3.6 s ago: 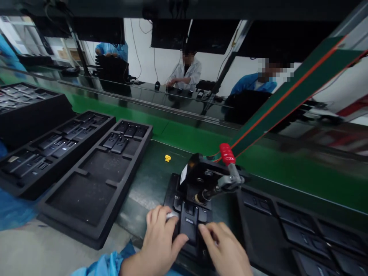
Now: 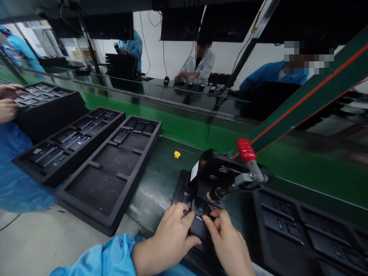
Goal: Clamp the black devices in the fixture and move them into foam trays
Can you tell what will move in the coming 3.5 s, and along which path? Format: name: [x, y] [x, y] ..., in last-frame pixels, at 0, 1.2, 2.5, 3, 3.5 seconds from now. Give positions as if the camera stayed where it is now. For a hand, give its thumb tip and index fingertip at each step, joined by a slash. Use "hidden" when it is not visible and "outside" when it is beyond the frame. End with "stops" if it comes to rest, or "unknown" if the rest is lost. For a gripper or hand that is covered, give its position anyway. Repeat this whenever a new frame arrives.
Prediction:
left hand: [199, 244]/[196, 217] [205, 251]/[208, 241] [204, 252]/[204, 241] [207, 256]/[206, 241] [191, 227]/[187, 220]
right hand: [207, 215]/[211, 217] [244, 216]/[233, 205] unknown

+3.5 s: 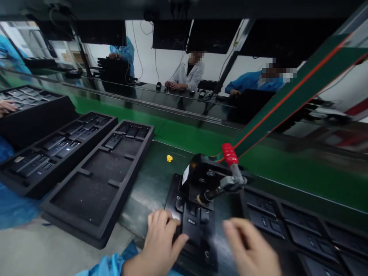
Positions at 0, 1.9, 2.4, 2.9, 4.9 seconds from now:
black device: [191, 222] [279, 248] hidden hidden hidden
black foam tray: [103, 175] [103, 175] [109, 167] [100, 170] hidden
right hand: [226, 221]/[226, 230] [281, 253]/[280, 268] unknown

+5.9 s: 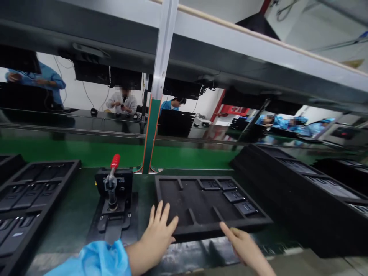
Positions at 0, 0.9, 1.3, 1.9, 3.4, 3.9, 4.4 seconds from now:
black device: [210, 185] [205, 186] [120, 240] [111, 235] [122, 233] [124, 233] [116, 235]
black foam tray: [208, 202] [182, 195] stops
left hand: [175, 239]/[178, 219] [164, 268]/[160, 236] outside/[110, 242] [102, 251]/[109, 241] [116, 266]/[115, 247] [118, 264]/[117, 247] [107, 251]/[102, 239]
right hand: [218, 219]/[235, 238] [202, 187]/[209, 197] [116, 240]/[123, 254] [115, 230]/[123, 243] unknown

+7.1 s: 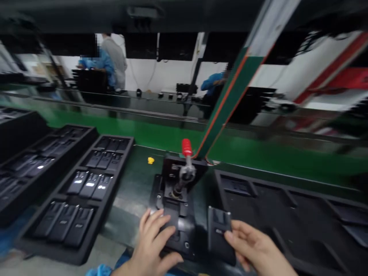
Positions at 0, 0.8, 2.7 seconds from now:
left hand: [177, 255]/[171, 227] [167, 231]/[168, 223] [175, 248]/[173, 233]

